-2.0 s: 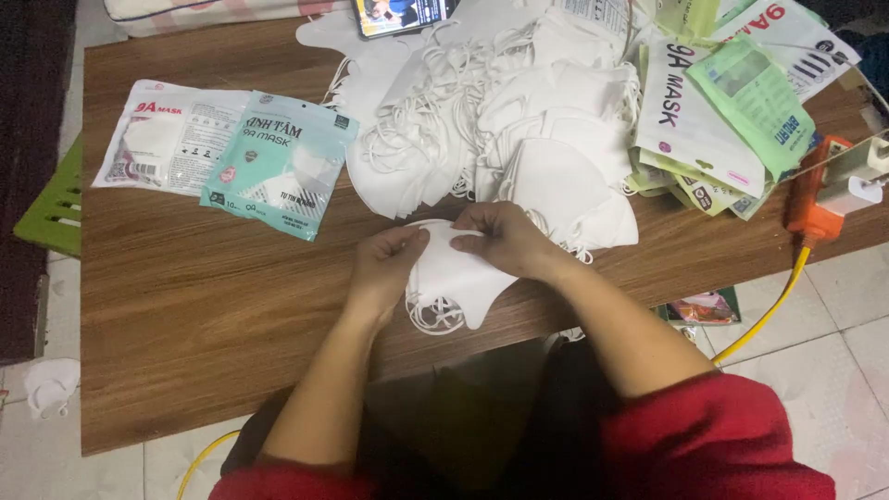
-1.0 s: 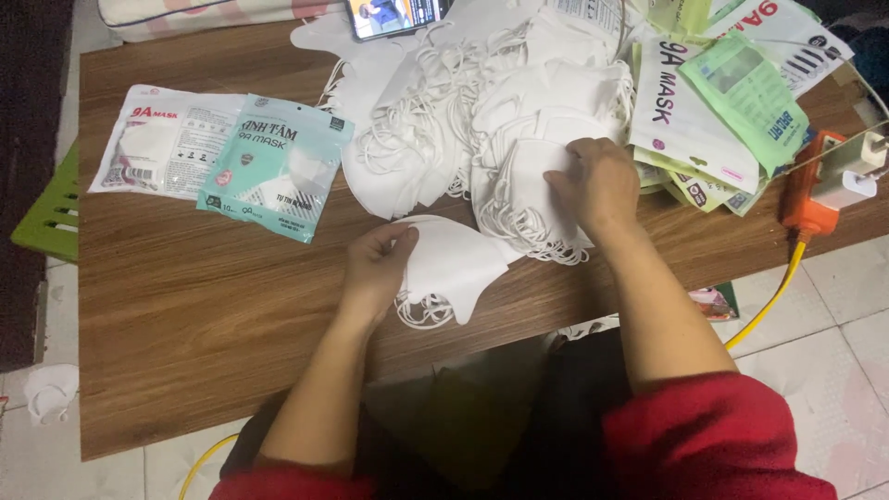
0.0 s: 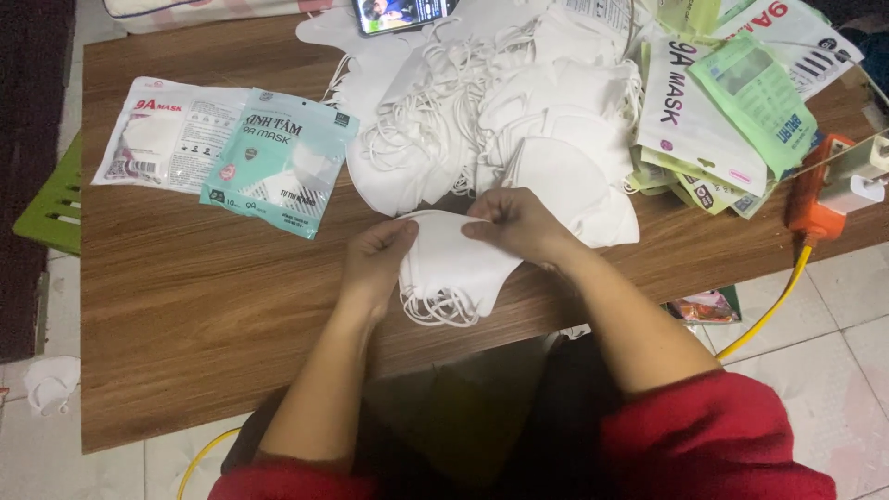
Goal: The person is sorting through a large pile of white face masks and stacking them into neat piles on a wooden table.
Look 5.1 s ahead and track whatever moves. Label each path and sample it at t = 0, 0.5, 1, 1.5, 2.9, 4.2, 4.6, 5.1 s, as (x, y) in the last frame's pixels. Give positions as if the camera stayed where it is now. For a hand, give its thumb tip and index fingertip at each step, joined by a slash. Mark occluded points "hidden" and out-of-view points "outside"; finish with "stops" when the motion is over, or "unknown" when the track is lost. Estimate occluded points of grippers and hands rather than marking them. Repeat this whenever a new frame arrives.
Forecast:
white face mask: (558, 178) (558, 178) (543, 182) (542, 182) (464, 263) hidden hidden hidden
white face mask: hidden hidden hidden hidden (560, 181) (538, 182) (496, 255) (470, 262)
right hand: (464, 236)/(469, 224) (461, 236)/(464, 226) (557, 177)/(572, 147) (553, 182)/(574, 149) (460, 244)/(464, 238) (556, 167)/(563, 163) (495, 227)/(496, 211) (463, 239)/(469, 230)

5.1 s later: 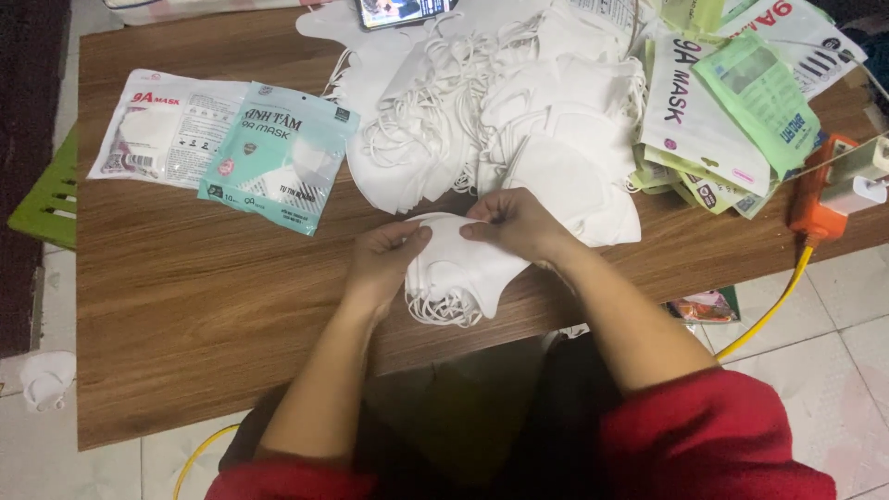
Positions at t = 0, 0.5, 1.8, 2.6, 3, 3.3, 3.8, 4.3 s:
stack of white face masks: (453, 267) (451, 264) (457, 262) (447, 251) (355, 191) (346, 190) (368, 198) (414, 226)
white face mask: (560, 178) (560, 178) (470, 257) hidden hidden hidden hidden hidden
small bunch of white face masks: hidden hidden hidden hidden (431, 255) (424, 255) (480, 200) (534, 182)
left hand: (427, 231)/(425, 228) (421, 235)/(418, 230) (424, 227)/(428, 221) (435, 246)/(433, 206) (322, 198)/(320, 179) (317, 197)/(309, 180) (361, 217)/(347, 185) (399, 218)/(396, 203)
right hand: (462, 237)/(469, 227) (500, 200)/(497, 195) (469, 232)/(471, 221) (455, 239)/(458, 221) (445, 225)/(448, 211) (428, 260)/(440, 210) (489, 205)/(496, 165) (559, 172)/(570, 145)

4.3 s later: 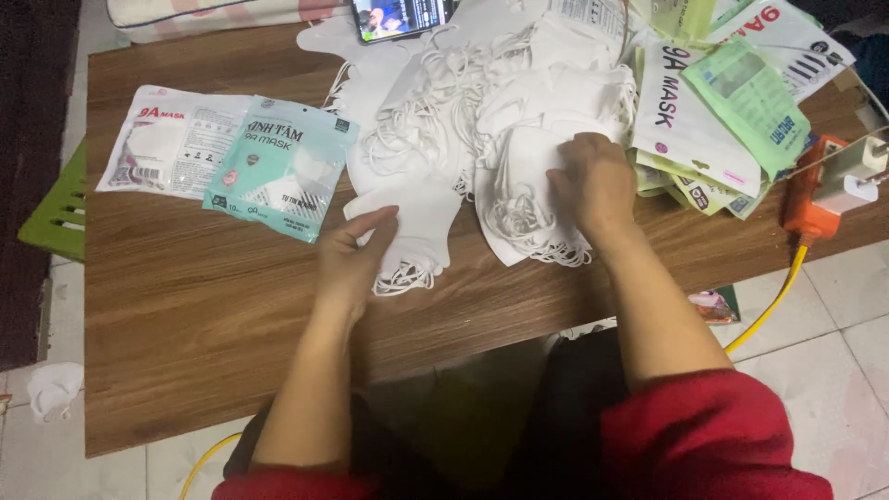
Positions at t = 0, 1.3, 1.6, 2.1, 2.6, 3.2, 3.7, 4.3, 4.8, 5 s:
stack of white face masks: (413, 231) (417, 243) (433, 252) (437, 250) (439, 249) (439, 250) (446, 256) stops
white face mask: hidden (484, 215) (446, 257) hidden hidden hidden hidden hidden hidden hidden
white face mask: hidden hidden (539, 180) (539, 180) (536, 182) (525, 177) (464, 256) hidden hidden hidden
left hand: (397, 223)/(394, 209) (413, 225)/(414, 224) (408, 232)/(411, 232) (407, 229)/(408, 231) (408, 234)/(408, 231) (405, 227)/(408, 228) (411, 231)/(414, 231) stops
right hand: (555, 178)/(565, 152) (508, 188)/(508, 176) (455, 224)/(454, 217) (546, 182)/(570, 148) (550, 183)/(562, 154) (547, 155)/(555, 144) (468, 230)/(470, 221) (502, 193)/(500, 181) (536, 186)/(559, 142) (535, 188)/(555, 146)

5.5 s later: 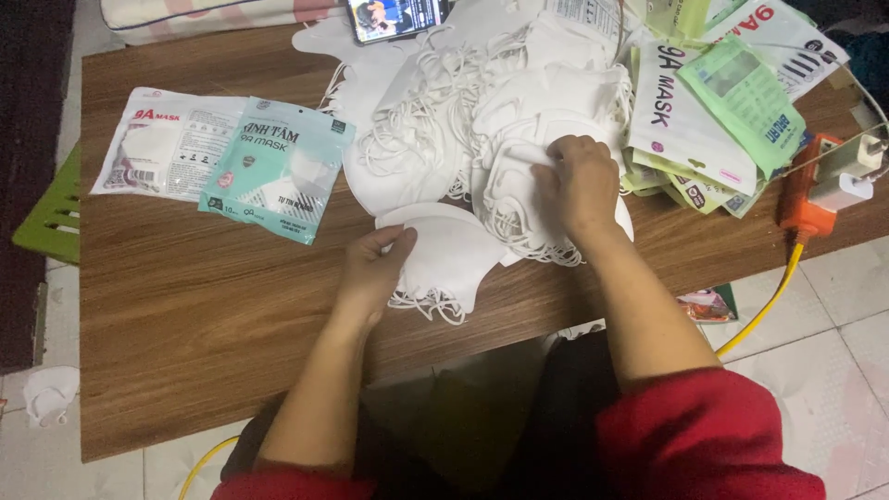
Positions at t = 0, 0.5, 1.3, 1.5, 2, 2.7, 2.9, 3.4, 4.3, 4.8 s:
white face mask: (525, 181) (526, 180) (464, 264) (460, 264) (460, 270) hidden hidden hidden hidden hidden
white face mask: hidden hidden (539, 175) (539, 175) (539, 175) (526, 177) (517, 173) (459, 258) hidden hidden
right hand: (545, 171)/(553, 155) (539, 176)/(552, 166) (454, 247)/(456, 235) (447, 249)/(449, 237) (447, 252)/(450, 240) (535, 177)/(545, 150) (547, 162)/(548, 154) (478, 207)/(481, 201) (467, 218)/(464, 217) (539, 190)/(553, 155)

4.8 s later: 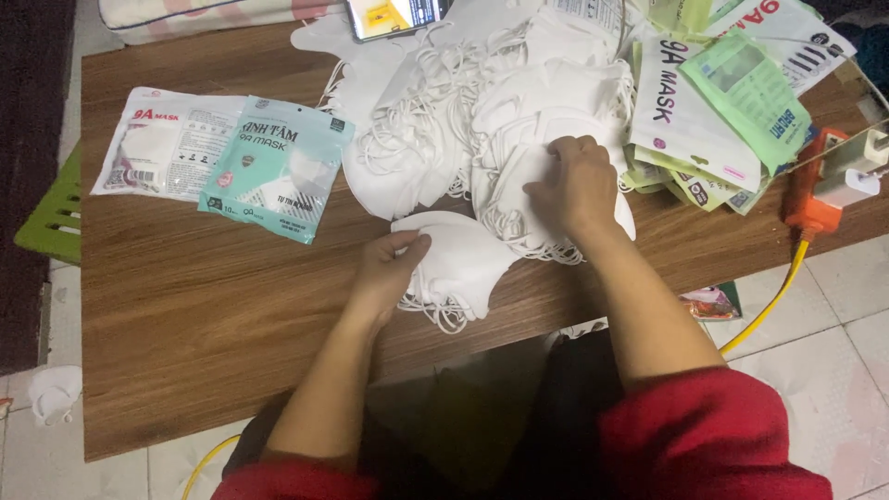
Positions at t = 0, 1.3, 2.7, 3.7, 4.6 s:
stack of white face masks: (456, 262) (430, 251) (424, 269) (419, 277) (408, 276)
white face mask: (531, 181) (530, 189) (554, 182) (539, 190) (442, 276)
left hand: (425, 238)/(424, 238) (384, 225)/(398, 200) (388, 256)/(392, 247) (379, 264)/(382, 260) (380, 254)/(382, 247)
right hand: (541, 186)/(556, 151) (548, 178)/(552, 159) (598, 151)/(592, 145) (545, 161)/(557, 152) (433, 236)/(431, 213)

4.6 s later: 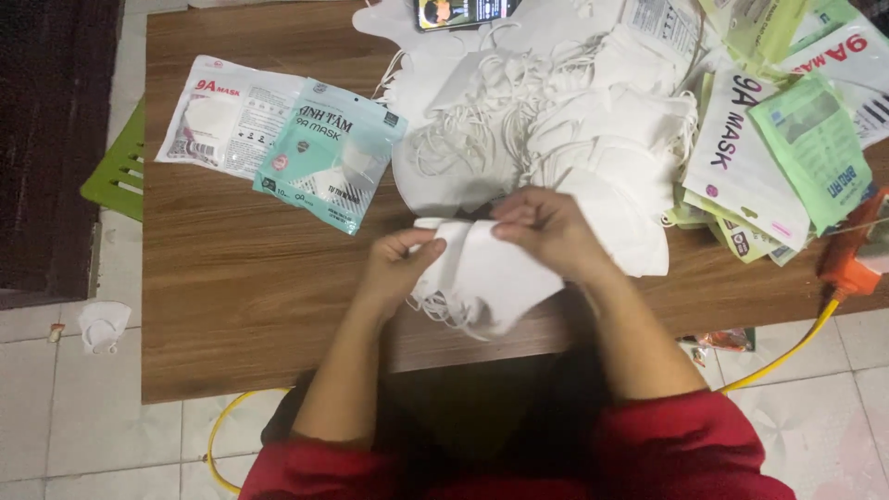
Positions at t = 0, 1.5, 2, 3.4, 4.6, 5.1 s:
stack of white face masks: (465, 271) (374, 219) (453, 262) (382, 223) (439, 251) (455, 264)
white face mask: hidden (456, 259) (474, 261) hidden hidden hidden
small bunch of white face masks: hidden (451, 276) hidden (452, 270) (583, 167) (583, 167)
white face mask: hidden hidden hidden (457, 261) (514, 240) (473, 262)
left hand: (440, 246)/(441, 238) (330, 213)/(329, 209) (421, 241)/(420, 232) (346, 218)/(344, 212) (418, 235)/(418, 229) (427, 242)/(431, 237)
right hand: (496, 236)/(496, 213) (471, 242)/(467, 218) (491, 236)/(489, 224) (466, 268)/(469, 241) (526, 213)/(532, 198) (477, 239)/(478, 232)

